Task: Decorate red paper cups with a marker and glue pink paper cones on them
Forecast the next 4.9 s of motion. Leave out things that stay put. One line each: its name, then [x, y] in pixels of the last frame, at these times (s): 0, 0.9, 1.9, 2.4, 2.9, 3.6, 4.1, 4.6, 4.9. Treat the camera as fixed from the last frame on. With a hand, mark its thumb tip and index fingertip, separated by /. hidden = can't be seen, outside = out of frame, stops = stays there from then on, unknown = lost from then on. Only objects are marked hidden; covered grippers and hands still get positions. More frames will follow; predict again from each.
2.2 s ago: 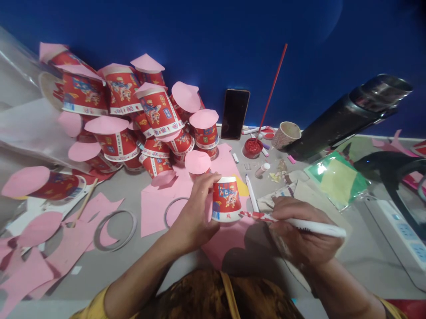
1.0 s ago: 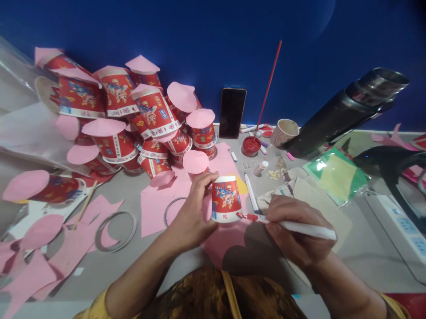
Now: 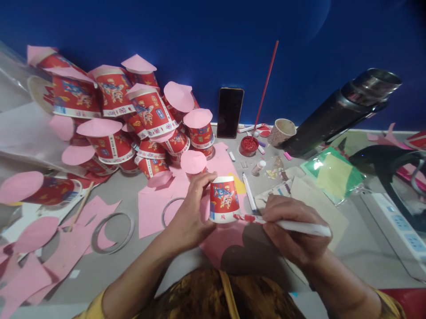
red paper cup with white rim, no cone: [224, 199] [225, 200] [227, 200] [233, 205] [233, 199] [223, 197] stops
white marker with red tip: [283, 224] [284, 227] [296, 207] [260, 190] [264, 192] [278, 229] [275, 229] stops
left hand: [215, 219]/[218, 176] [214, 219]/[218, 176] [218, 221]/[218, 177] [233, 231]/[224, 177] [222, 217]/[230, 173] [222, 215]/[224, 176] [223, 215]/[224, 178] [222, 217]/[224, 178] [222, 218]/[226, 179]
right hand: [264, 223]/[263, 223] [265, 223]/[265, 226] [276, 209]/[270, 196] [239, 240]/[244, 179] [247, 221]/[249, 179] [262, 227]/[258, 229] [259, 226]/[255, 227] [257, 230]/[254, 230] [257, 230]/[254, 230]

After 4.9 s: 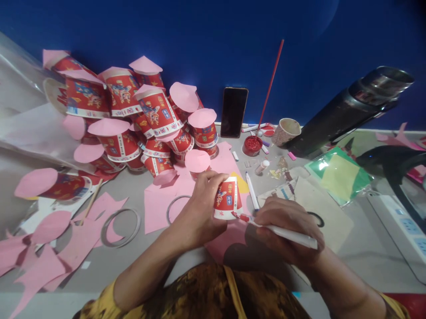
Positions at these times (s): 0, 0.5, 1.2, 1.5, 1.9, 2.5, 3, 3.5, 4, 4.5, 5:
red paper cup with white rim, no cone: [226, 198] [227, 197] [227, 198] [231, 198] [232, 198] [232, 198] [232, 199] [233, 199] [233, 198] [238, 202] [236, 201]
white marker with red tip: [275, 229] [280, 230] [279, 229] [291, 223] [295, 227] [292, 229] [296, 227] [290, 231] [305, 224] [270, 187] [258, 190]
left hand: [225, 216]/[229, 178] [226, 216]/[229, 179] [227, 213]/[229, 178] [219, 217]/[229, 176] [217, 218]/[228, 177] [216, 219]/[228, 176] [217, 218]/[228, 177] [216, 218]/[228, 177] [217, 218]/[228, 176] [238, 225]/[233, 177] [231, 227]/[230, 172]
right hand: [260, 228]/[257, 228] [262, 228]/[260, 229] [263, 227]/[262, 229] [272, 221]/[270, 222] [276, 223]/[274, 225] [275, 225]/[274, 230] [276, 223]/[276, 227] [272, 229]/[271, 231] [284, 218]/[279, 219] [258, 241]/[258, 176] [242, 230]/[246, 179]

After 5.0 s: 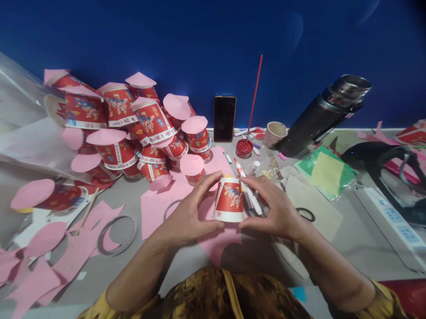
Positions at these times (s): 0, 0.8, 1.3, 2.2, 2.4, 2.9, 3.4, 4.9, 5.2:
red paper cup with white rim, no cone: [229, 200] [218, 193] [219, 196] [219, 197] [220, 197] [220, 198] [221, 198] [223, 196] [224, 196]
white marker with red tip: [248, 189] [272, 219] [266, 219] [263, 220] [263, 221] [267, 218] [263, 222] [273, 214] [275, 216]
left hand: [225, 225]/[221, 173] [211, 213]/[214, 175] [211, 216]/[217, 177] [212, 217]/[218, 178] [213, 217]/[218, 179] [214, 217]/[219, 179] [215, 218]/[220, 180] [209, 218]/[219, 176] [209, 219]/[219, 176]
right hand: [236, 227]/[237, 179] [262, 226]/[249, 217] [252, 220]/[245, 216] [249, 221]/[242, 219] [249, 225]/[243, 220] [253, 219]/[245, 216] [247, 224]/[242, 223] [256, 215]/[254, 214] [258, 216]/[256, 216]

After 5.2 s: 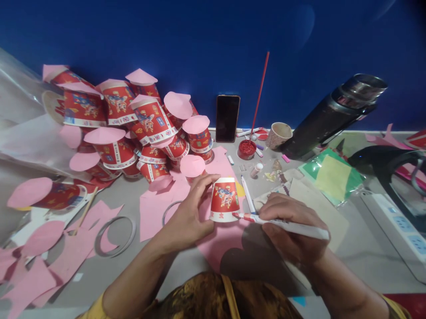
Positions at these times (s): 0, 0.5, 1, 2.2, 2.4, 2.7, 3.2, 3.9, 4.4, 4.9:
red paper cup with white rim, no cone: [225, 199] [224, 200] [226, 200] [232, 206] [226, 200] [221, 197] [222, 199] stops
white marker with red tip: [281, 225] [279, 222] [280, 227] [256, 195] [269, 200] [273, 230] [271, 229] [268, 228] [273, 229] [272, 228]
left hand: [210, 223]/[221, 179] [210, 222]/[221, 179] [211, 222]/[221, 179] [223, 229]/[229, 177] [216, 219]/[225, 177] [213, 216]/[219, 177] [214, 219]/[220, 180] stops
right hand: [261, 224]/[260, 224] [261, 221]/[259, 222] [262, 225]/[259, 226] [237, 238]/[240, 180] [249, 221]/[249, 187] [257, 227]/[250, 225] [254, 223]/[251, 227] stops

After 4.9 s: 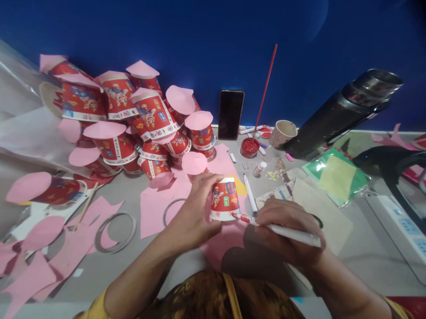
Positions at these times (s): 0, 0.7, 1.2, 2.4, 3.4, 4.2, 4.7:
red paper cup with white rim, no cone: [224, 199] [227, 197] [232, 196] [231, 193] [233, 194] [231, 194] [229, 194]
white marker with red tip: [277, 229] [272, 196] [285, 162] [267, 156] [267, 155] [271, 156] [271, 156]
left hand: [217, 220]/[225, 179] [215, 218]/[220, 175] [230, 213]/[222, 174] [232, 203]/[217, 175] [230, 204]/[219, 175] [226, 208]/[217, 175] [220, 208]/[220, 176]
right hand: [258, 225]/[257, 229] [263, 196]/[256, 189] [284, 167]/[281, 155] [266, 158]/[263, 156] [266, 158]/[264, 159] [346, 138]/[339, 132] [282, 160]/[281, 166]

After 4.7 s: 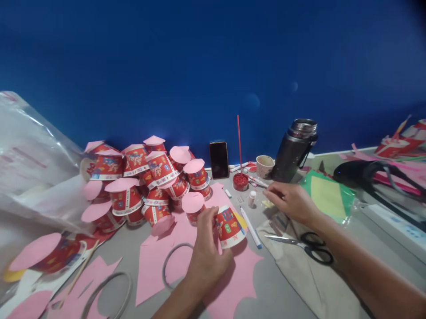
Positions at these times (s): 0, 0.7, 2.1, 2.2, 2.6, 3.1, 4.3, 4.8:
white marker with blue tip: [251, 228] [251, 228] [251, 228] [251, 228] [251, 228] [251, 228] [253, 213] [269, 219]
left hand: [223, 246]/[217, 209] [226, 238]/[214, 207] [230, 238]/[218, 210] [230, 239]/[219, 210] [231, 237]/[219, 209] [233, 238]/[221, 209] [220, 239]/[215, 205] [225, 245]/[220, 208]
right hand: [268, 186]/[270, 192] [262, 188]/[262, 184] [262, 188]/[263, 187] [262, 188]/[263, 188] [261, 190]/[263, 190] [259, 188]/[262, 189] [258, 222]/[243, 214] [265, 218]/[257, 220]

